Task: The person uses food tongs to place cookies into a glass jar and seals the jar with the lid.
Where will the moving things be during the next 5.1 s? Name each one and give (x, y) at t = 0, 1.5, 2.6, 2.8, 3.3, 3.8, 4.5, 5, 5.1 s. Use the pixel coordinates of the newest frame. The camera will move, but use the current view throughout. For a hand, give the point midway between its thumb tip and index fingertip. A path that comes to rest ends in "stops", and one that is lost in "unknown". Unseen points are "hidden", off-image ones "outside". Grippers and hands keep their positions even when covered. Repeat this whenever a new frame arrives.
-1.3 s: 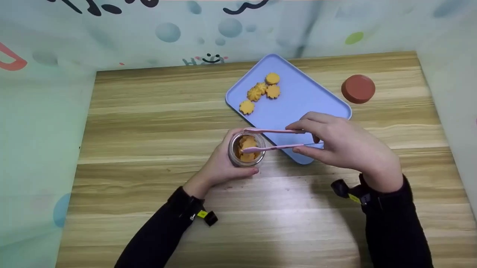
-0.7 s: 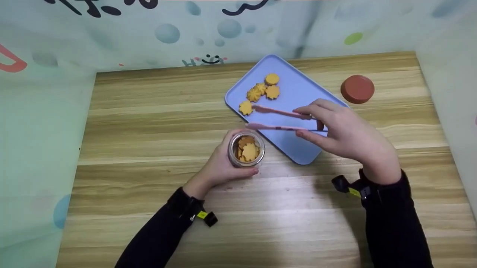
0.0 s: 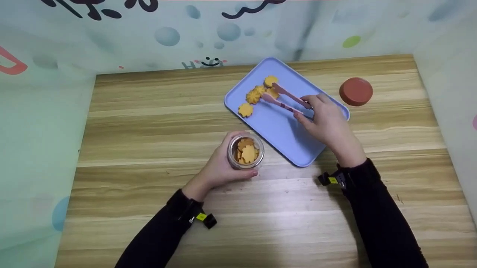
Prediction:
pink food tongs: (288, 102) (290, 101) (283, 142) (279, 143) (280, 145) (281, 137) (295, 90) (290, 96) (290, 95)
flat flower-shaped cookie: (272, 94) (275, 94) (249, 146) (247, 148) (249, 152) stops
right hand: (298, 102) (301, 103) (292, 138) (286, 139) (285, 141) (286, 134) (303, 92) (299, 97) (299, 97)

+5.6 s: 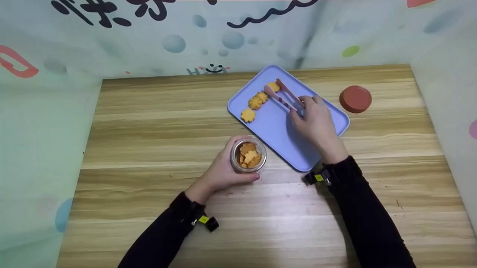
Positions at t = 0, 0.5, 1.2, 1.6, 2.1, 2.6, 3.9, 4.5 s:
pink food tongs: (287, 99) (289, 98) (295, 136) (288, 149) (278, 152) (281, 151) (282, 114) (273, 122)
round scalloped cookie: (274, 88) (273, 86) (259, 135) (251, 151) (245, 153) (239, 159) stops
right hand: (296, 100) (297, 99) (307, 133) (298, 146) (285, 148) (287, 146) (290, 112) (279, 121)

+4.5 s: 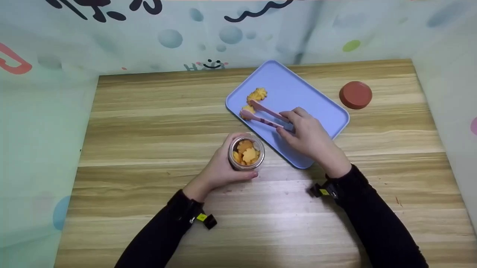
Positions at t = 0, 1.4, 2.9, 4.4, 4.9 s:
pink food tongs: (271, 118) (288, 108) (274, 145) (275, 126) (276, 111)
flat flower-shaped cookie: (247, 112) (263, 96) (243, 147) stops
right hand: (277, 117) (295, 108) (283, 141) (284, 125) (284, 110)

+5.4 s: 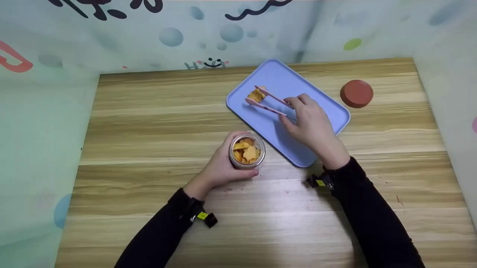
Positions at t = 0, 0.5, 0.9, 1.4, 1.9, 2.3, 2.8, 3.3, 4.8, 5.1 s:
pink food tongs: (275, 105) (273, 104) (273, 105) (273, 104) (274, 106) (282, 112) (286, 112) (286, 110) (293, 106) (292, 114)
swirled butter cookie: (255, 97) (255, 96) (254, 97) (255, 96) (255, 97) (263, 107) (267, 109) (270, 105) (271, 99) (253, 105)
right hand: (282, 104) (281, 103) (280, 104) (280, 105) (281, 108) (291, 115) (294, 111) (295, 111) (302, 109) (301, 114)

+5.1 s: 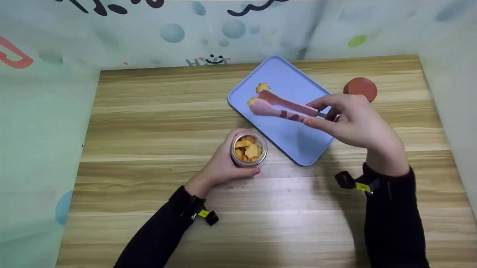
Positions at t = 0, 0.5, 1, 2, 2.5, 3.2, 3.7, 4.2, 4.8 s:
pink food tongs: (294, 112) (291, 143) (285, 145) (288, 147) (285, 132) (286, 93) (281, 98) stops
swirled butter cookie: (255, 103) (251, 146) (250, 147) (256, 149) stops
right hand: (304, 112) (302, 140) (296, 142) (297, 144) (294, 128) (292, 94) (291, 99) stops

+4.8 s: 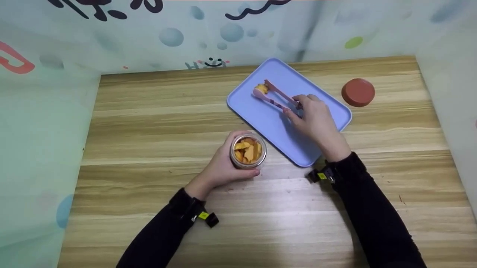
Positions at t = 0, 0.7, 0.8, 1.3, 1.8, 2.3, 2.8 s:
pink food tongs: (279, 98) (287, 101) (289, 102) (301, 105) (297, 106) (297, 106) (293, 110)
swirled butter cookie: (262, 89) (264, 92) (266, 95) (277, 103) (277, 103) (276, 101) (270, 106)
right hand: (288, 101) (297, 103) (301, 104) (310, 105) (307, 108) (306, 110) (303, 110)

